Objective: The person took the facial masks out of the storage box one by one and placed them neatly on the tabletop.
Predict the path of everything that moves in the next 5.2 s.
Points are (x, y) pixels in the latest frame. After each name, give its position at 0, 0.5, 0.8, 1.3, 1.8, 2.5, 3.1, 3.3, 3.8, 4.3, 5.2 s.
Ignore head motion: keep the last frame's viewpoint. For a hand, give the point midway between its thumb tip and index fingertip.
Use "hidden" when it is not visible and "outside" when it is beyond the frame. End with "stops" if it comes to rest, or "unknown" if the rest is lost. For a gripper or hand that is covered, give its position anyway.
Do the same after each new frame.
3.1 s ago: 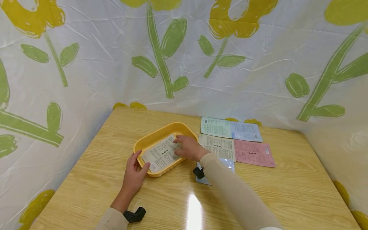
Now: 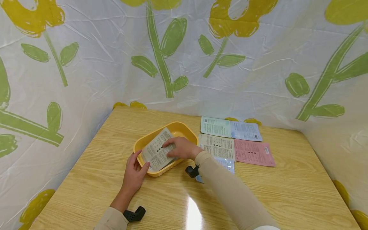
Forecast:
pale cream facial mask packet: (159, 149) (161, 147) (166, 145) (182, 141) (206, 142) (240, 151) (263, 164) (268, 168) (265, 176) (262, 177) (261, 177)
right hand: (171, 151) (173, 148) (178, 146) (195, 144) (217, 146) (252, 155) (274, 170) (280, 174) (278, 182) (273, 183) (272, 180)

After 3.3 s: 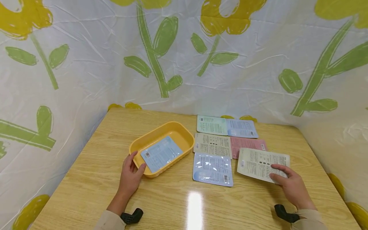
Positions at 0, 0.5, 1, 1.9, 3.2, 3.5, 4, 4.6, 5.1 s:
pale cream facial mask packet: (263, 165) (260, 173) (257, 174) (255, 174) (251, 175) stops
right hand: (276, 171) (274, 178) (270, 179) (268, 177) (273, 168) (254, 158) (210, 145) (182, 143) (178, 148)

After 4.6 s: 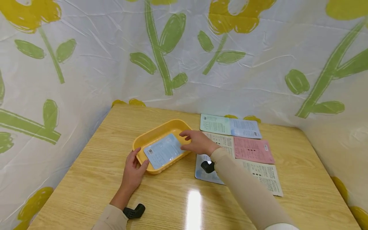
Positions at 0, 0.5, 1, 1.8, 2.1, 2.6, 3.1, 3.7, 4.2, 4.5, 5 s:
light blue facial mask packet: (164, 151) (164, 151) (163, 151) (162, 152) (160, 152) (160, 150) (159, 150) (157, 150) (158, 148) (163, 146) (172, 143)
right hand: (186, 141) (182, 146) (181, 147) (179, 149) (177, 149) (176, 145) (172, 146) (167, 149) (171, 145) (176, 144) (188, 142)

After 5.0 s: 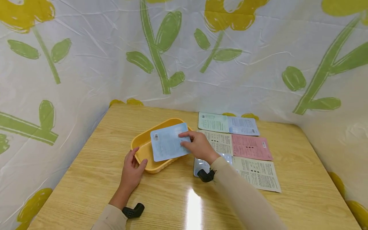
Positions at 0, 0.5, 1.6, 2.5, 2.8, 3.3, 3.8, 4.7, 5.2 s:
light blue facial mask packet: (170, 142) (186, 147) (225, 173) (241, 196) (240, 205) (241, 206) (240, 205) (238, 203) (238, 203)
right hand: (186, 140) (202, 146) (244, 175) (259, 199) (257, 207) (256, 208) (257, 206) (256, 204) (256, 202)

